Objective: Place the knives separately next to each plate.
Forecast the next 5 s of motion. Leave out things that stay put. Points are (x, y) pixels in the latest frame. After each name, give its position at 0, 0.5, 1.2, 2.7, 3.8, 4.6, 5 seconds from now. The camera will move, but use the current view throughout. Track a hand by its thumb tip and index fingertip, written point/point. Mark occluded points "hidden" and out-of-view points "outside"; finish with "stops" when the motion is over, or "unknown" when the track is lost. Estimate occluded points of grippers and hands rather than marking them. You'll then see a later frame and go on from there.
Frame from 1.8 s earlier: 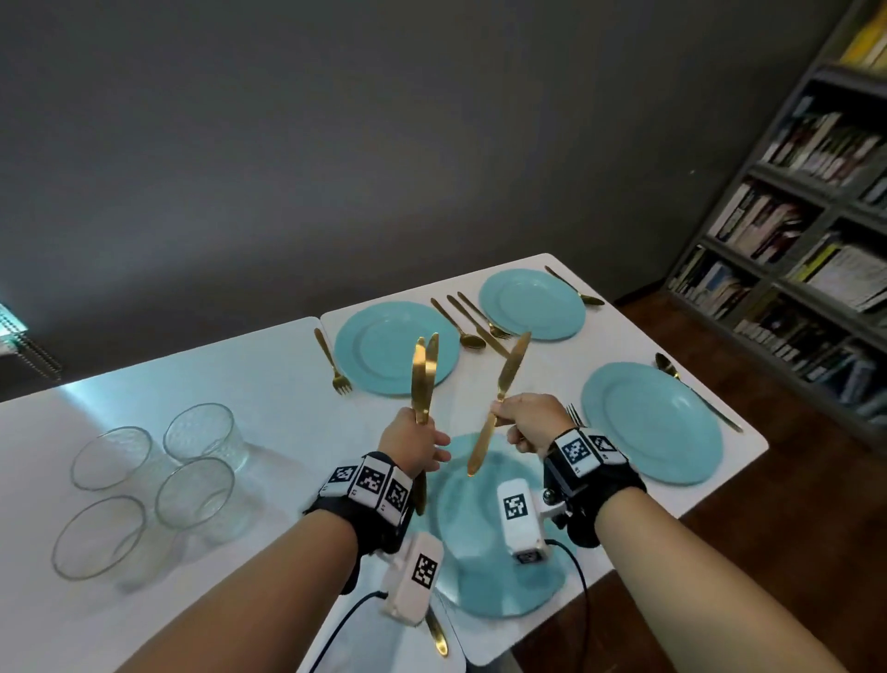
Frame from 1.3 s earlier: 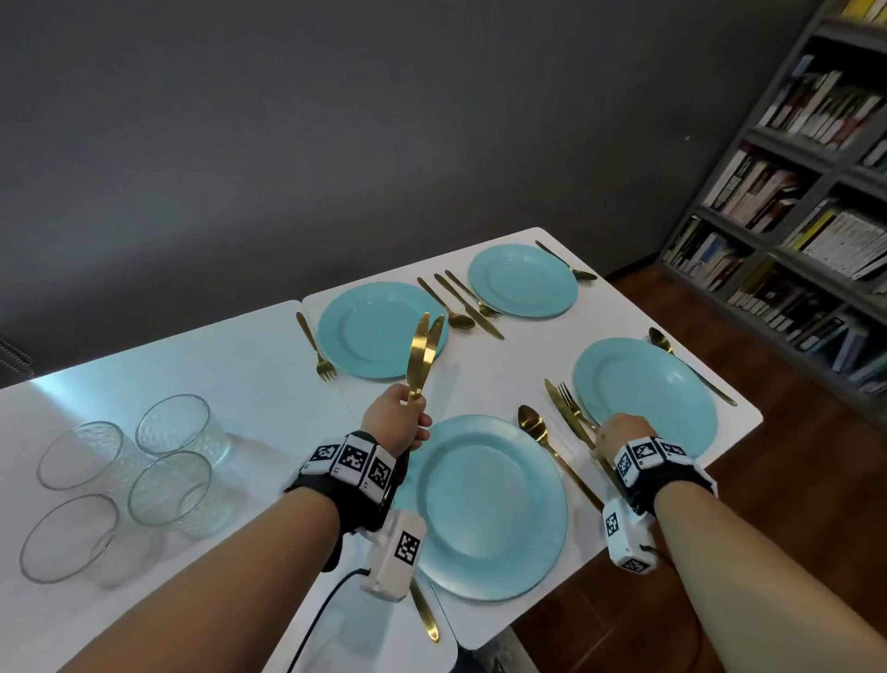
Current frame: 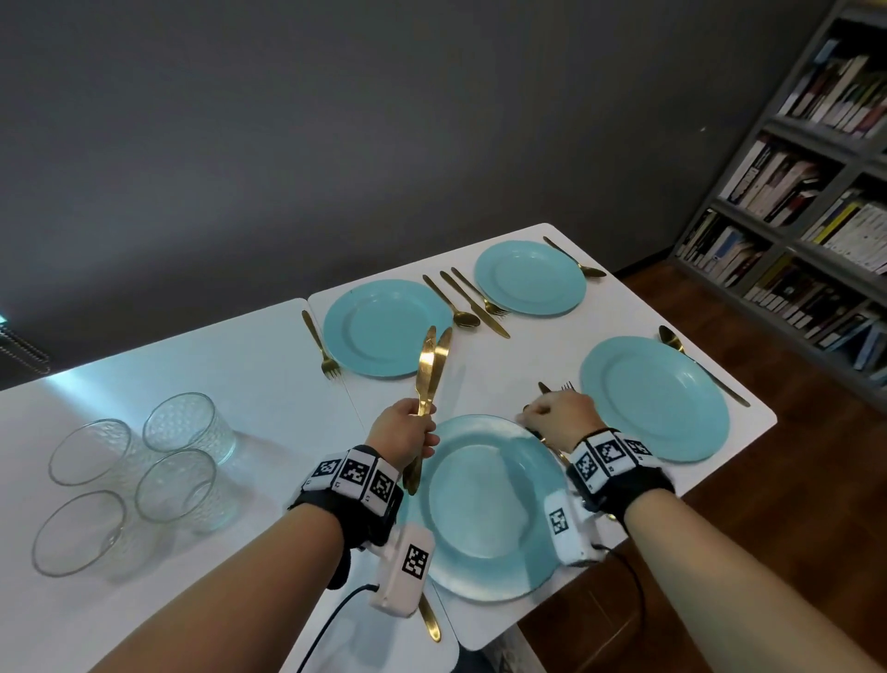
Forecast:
gold knife: (430, 400) (406, 474) (373, 548) (378, 541) stops
gold knife: (421, 400) (389, 474) (295, 497) (319, 459) (299, 366) (312, 352) (305, 348)
left hand: (425, 421)/(435, 411) (393, 498)/(407, 494) (297, 523)/(304, 510) (313, 479)/(323, 469) (206, 331)/(209, 324) (205, 335)/(213, 327) (211, 340)/(219, 334)
right hand: (517, 415)/(522, 421) (396, 486)/(408, 496) (372, 565)/(381, 575) (342, 489)/(339, 480) (300, 371)/(307, 361) (303, 344)/(316, 341) (295, 346)/(311, 339)

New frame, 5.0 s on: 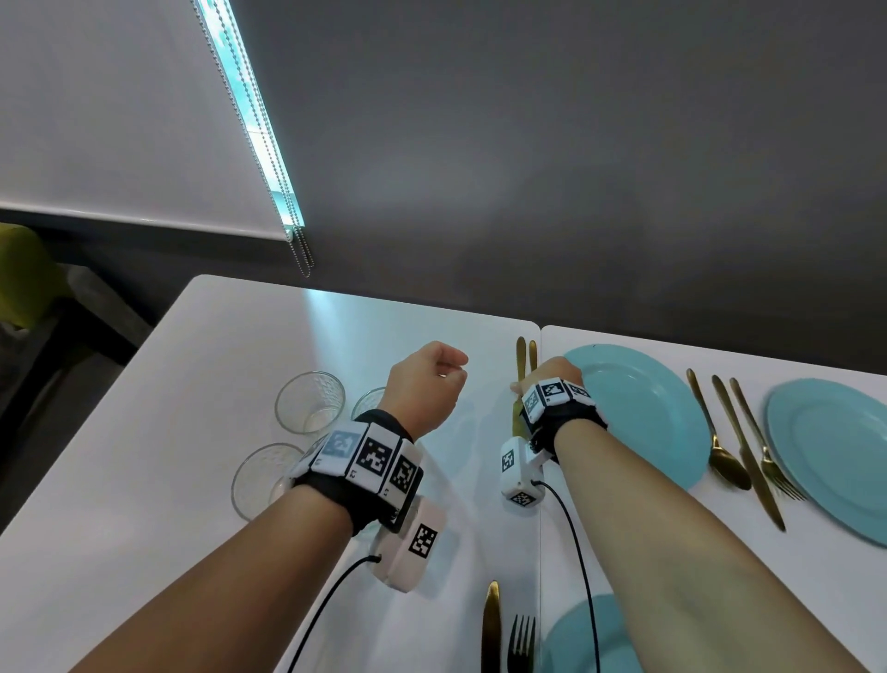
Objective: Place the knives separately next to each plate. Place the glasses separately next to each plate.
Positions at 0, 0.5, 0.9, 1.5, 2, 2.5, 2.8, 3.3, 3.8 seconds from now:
clear textured glass: (367, 489) (367, 489) (367, 489) (370, 491) (532, 577) outside outside outside outside
clear textured glass: (269, 483) (269, 483) (269, 483) (271, 496) (388, 552) (735, 578) (802, 559) (816, 531) (823, 539)
left hand: (455, 361)/(463, 353) (438, 526)/(434, 538) (281, 554)/(238, 521) (295, 545)/(273, 464) (407, 638)/(400, 507) (747, 654)/(720, 543) (832, 636)/(776, 518) (850, 601)/(798, 498) (865, 611)/(811, 510)
right hand: (513, 383)/(534, 390) (450, 481)/(469, 472) (334, 551)/(410, 488) (325, 522)/(391, 480) (484, 632)/(553, 576) outside outside outside outside

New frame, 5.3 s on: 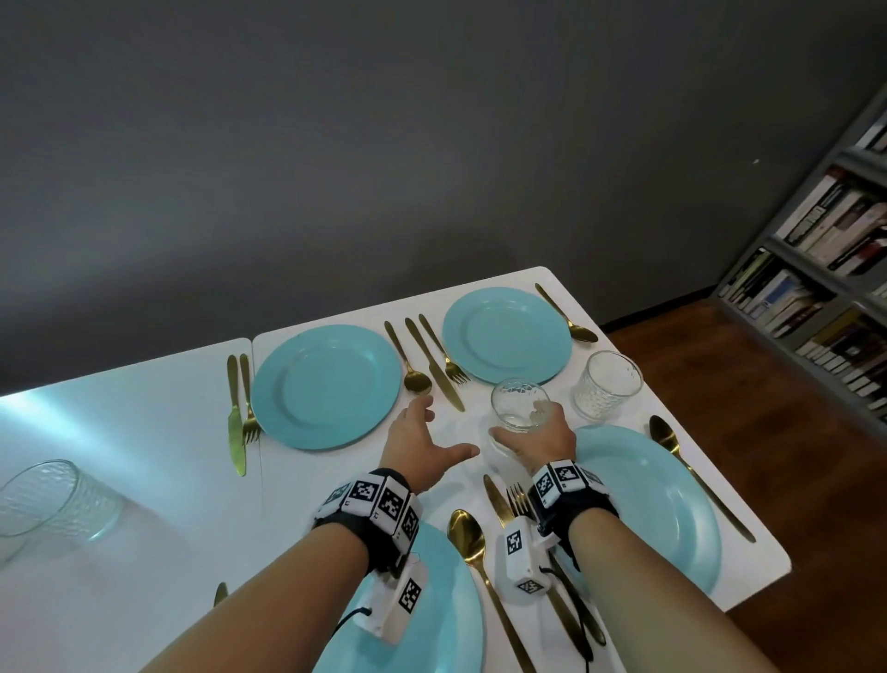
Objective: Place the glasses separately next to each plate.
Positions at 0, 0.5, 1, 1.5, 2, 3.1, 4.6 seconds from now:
clear textured glass: (60, 504) (60, 504) (60, 504) (60, 501) (59, 505) (436, 440) (439, 448)
clear textured glass: outside outside outside outside outside (268, 484) (305, 480)
left hand: (477, 442)/(429, 394) (420, 448)/(388, 415) (123, 541)/(123, 544) (4, 557)/outside outside (295, 516)/(256, 472) (336, 516)/(280, 485)
right hand: (492, 428)/(536, 401) (508, 451)/(565, 399) (99, 564)/(176, 492) (25, 565)/(119, 479) (28, 553)/(105, 489) (412, 470)/(461, 434) (439, 505)/(475, 444)

